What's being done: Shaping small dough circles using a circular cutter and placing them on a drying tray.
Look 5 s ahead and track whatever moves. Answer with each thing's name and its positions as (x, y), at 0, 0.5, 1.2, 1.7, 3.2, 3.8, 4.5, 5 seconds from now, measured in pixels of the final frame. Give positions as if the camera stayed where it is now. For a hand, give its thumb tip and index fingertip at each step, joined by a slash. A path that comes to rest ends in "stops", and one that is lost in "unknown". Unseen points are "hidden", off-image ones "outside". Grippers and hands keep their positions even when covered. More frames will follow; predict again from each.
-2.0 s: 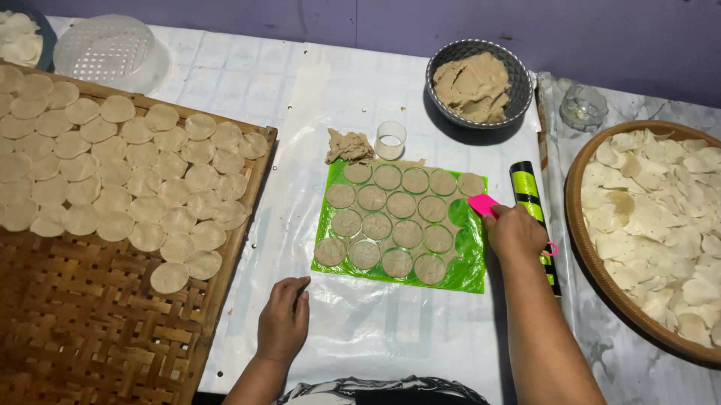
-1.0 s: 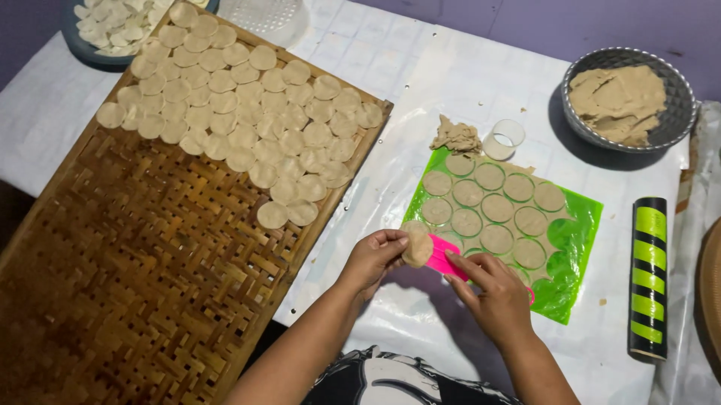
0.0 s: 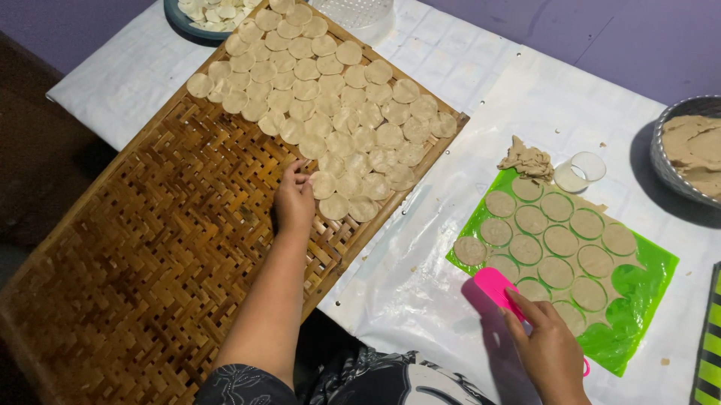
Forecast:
pink plastic spatula: (505, 297) (512, 308) (636, 320) (681, 295) (631, 320) (541, 169) (659, 311) (621, 333)
ragged dough scrap: (604, 307) (604, 307) (604, 307) (668, 270) (627, 282) (540, 147) (540, 156) (540, 156)
left hand: (311, 183)/(303, 161) (308, 188)/(286, 157) (426, 279)/(434, 255) (424, 281)/(432, 258) (427, 278)/(434, 254) (432, 277)/(439, 254) (426, 279)/(432, 258) (423, 281)/(431, 259)
right hand: (504, 314)/(510, 292) (509, 325)/(516, 303) (624, 329)/(640, 318) (663, 301)/(685, 292) (620, 332)/(634, 305) (541, 186)/(545, 164) (659, 318)/(670, 308) (605, 341)/(621, 334)

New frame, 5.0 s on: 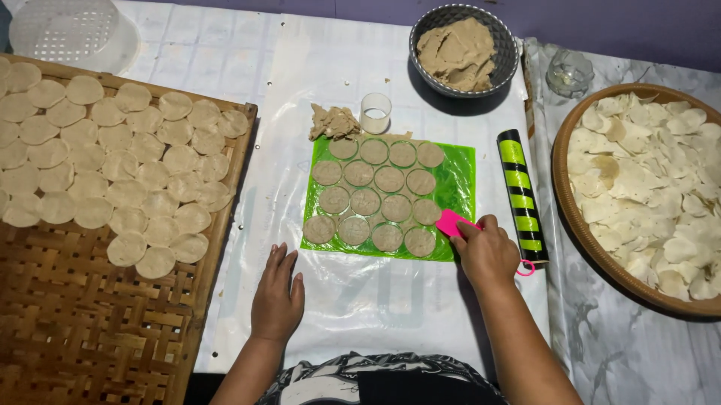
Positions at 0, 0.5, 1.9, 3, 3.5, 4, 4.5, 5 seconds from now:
pink plastic spatula: (460, 227) (448, 217) (385, 254) (386, 263) (455, 215) (442, 197) (406, 199) (345, 239)
thin dough circle: (426, 211) (425, 204) (175, 259) (83, 235) stops
thin dough circle: (420, 181) (420, 181) (420, 181) (420, 181) (420, 181) (420, 181) (379, 185) (316, 234)
left hand: (298, 277)/(294, 253) (294, 270)/(292, 247) (200, 251)/(199, 246) (96, 245)/(63, 231) (223, 253)/(217, 232) (293, 273)/(297, 250) (294, 240)/(310, 231) (305, 236)/(306, 233)
right hand: (453, 240)/(461, 228) (442, 231)/(449, 214) (388, 268)/(384, 249) (390, 276)/(389, 252) (450, 225)/(461, 213) (439, 210)/(448, 198) (410, 213)/(408, 190) (347, 257)/(341, 236)

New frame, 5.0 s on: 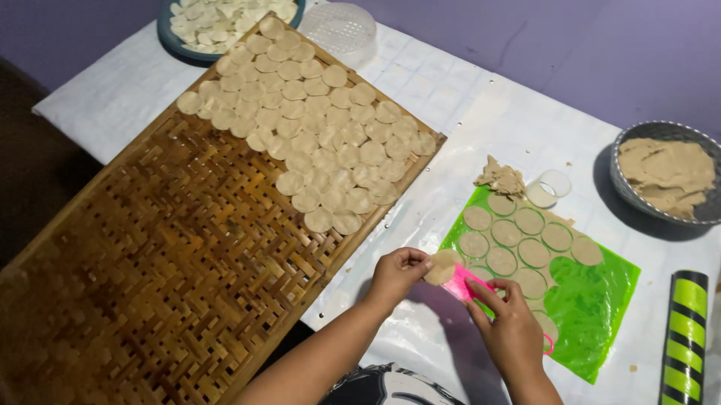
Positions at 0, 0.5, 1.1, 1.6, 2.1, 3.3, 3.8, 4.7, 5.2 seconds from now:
pink plastic spatula: (471, 287) (462, 298) (468, 309) (566, 306) (608, 271) (474, 275) (447, 276) (456, 290) (558, 310)
thin dough circle: (442, 267) (281, 188) (266, 174) (255, 159) stops
thin dough circle: (587, 251) (587, 251) (587, 251) (587, 251) (587, 251) (439, 264) (299, 206) (247, 158) (254, 136)
left hand: (429, 263)/(428, 260) (289, 196)/(288, 190) (258, 169)/(257, 168) (301, 198)/(296, 181) (394, 281)/(402, 271) (422, 244)/(433, 252) (306, 203)/(307, 199) (242, 157)/(245, 152) (332, 199)/(333, 180)
right hand: (465, 305)/(469, 282) (464, 312)/(469, 290) (471, 328)/(475, 303) (557, 313)/(571, 305) (600, 281)/(616, 276) (472, 297)/(471, 271) (448, 293)/(447, 273) (458, 306)/(459, 283) (548, 321)/(561, 309)

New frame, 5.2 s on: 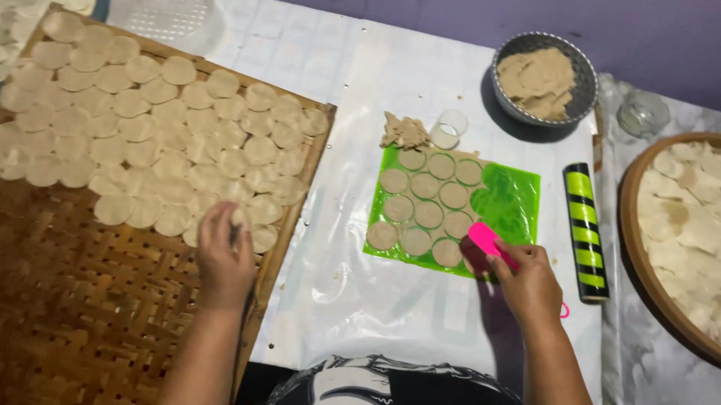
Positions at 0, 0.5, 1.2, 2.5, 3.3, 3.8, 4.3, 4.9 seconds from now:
pink plastic spatula: (492, 246) (514, 286) (513, 276) (458, 265) (430, 264) (429, 262) (428, 266) (502, 257)
thin dough circle: (478, 259) (478, 259) (478, 259) (422, 260) (150, 229) (97, 198) (82, 204) (79, 199)
left hand: (245, 224)/(236, 202) (343, 264)/(347, 248) (340, 264)/(344, 250) (390, 249)/(413, 260) (152, 228)/(150, 221) (90, 195)/(85, 190) (63, 200)/(62, 192) (306, 244)/(300, 216)
right hand: (487, 260)/(494, 244) (513, 297)/(521, 286) (517, 290)/(520, 275) (459, 288)/(456, 264) (437, 278)/(432, 256) (441, 273)/(437, 256) (440, 278)/(435, 261) (501, 265)/(512, 251)

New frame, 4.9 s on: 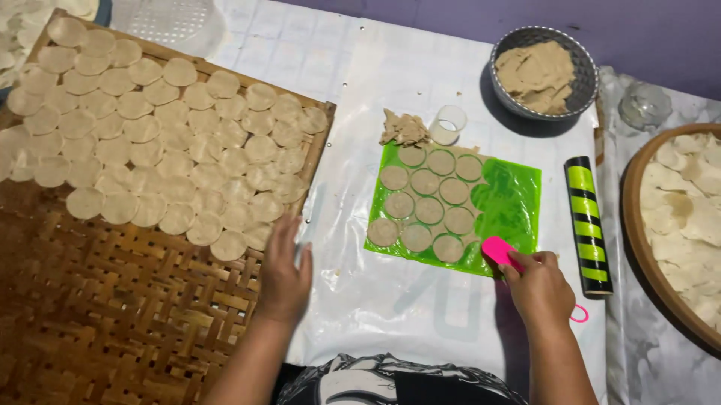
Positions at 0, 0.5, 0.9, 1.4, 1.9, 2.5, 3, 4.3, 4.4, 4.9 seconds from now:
pink plastic spatula: (506, 256) (484, 243) (488, 219) (510, 195) (514, 183) (487, 152) (460, 145) (402, 115) (395, 131) (486, 153)
ragged dough scrap: (473, 234) (473, 234) (474, 208) (495, 184) (502, 169) (474, 142) (445, 138) (391, 94) (391, 100) (391, 100)
left hand: (308, 246)/(301, 218) (355, 272)/(355, 249) (354, 271)/(353, 250) (355, 270)/(356, 249) (355, 270)/(356, 250) (356, 268)/(356, 248) stops
right hand: (504, 265)/(516, 251) (487, 256)/(484, 248) (485, 231)/(495, 220) (508, 207)/(518, 196) (508, 192)/(518, 184) (486, 163)/(488, 148) (456, 156)/(457, 143) (408, 114)/(410, 120) (400, 125)/(407, 132) (485, 167)/(483, 157)

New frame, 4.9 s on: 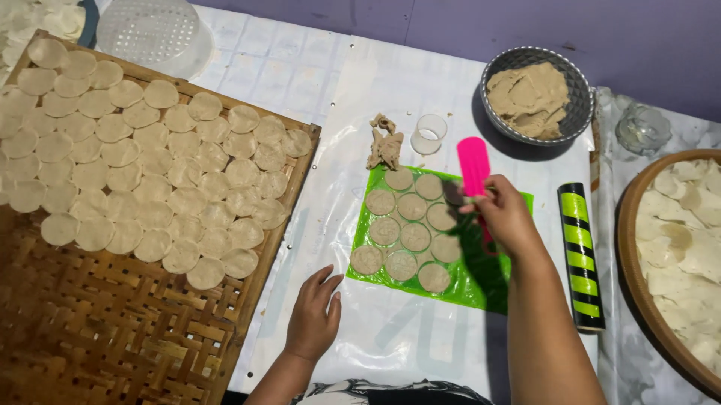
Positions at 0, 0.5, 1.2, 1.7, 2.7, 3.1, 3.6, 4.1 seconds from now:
pink plastic spatula: (477, 182) (484, 272) (469, 263) (458, 248) (488, 270) stops
thin dough circle: (446, 247) (446, 247) (446, 247) (439, 248) (436, 240) (438, 247) (419, 258) (391, 282)
left hand: (337, 296)/(340, 276) (336, 297)/(339, 279) (334, 299)/(338, 281) (329, 286)/(329, 269) (413, 275)/(417, 261) (388, 271)/(392, 255) (401, 257)/(405, 242) (383, 272)/(387, 271)
right hand: (476, 195)/(474, 184) (478, 289)/(488, 272) (464, 282)/(474, 266) (457, 267)/(464, 246) (449, 238)/(446, 224) (443, 242)/(448, 236) (430, 258)/(432, 251) (405, 283)/(401, 265)

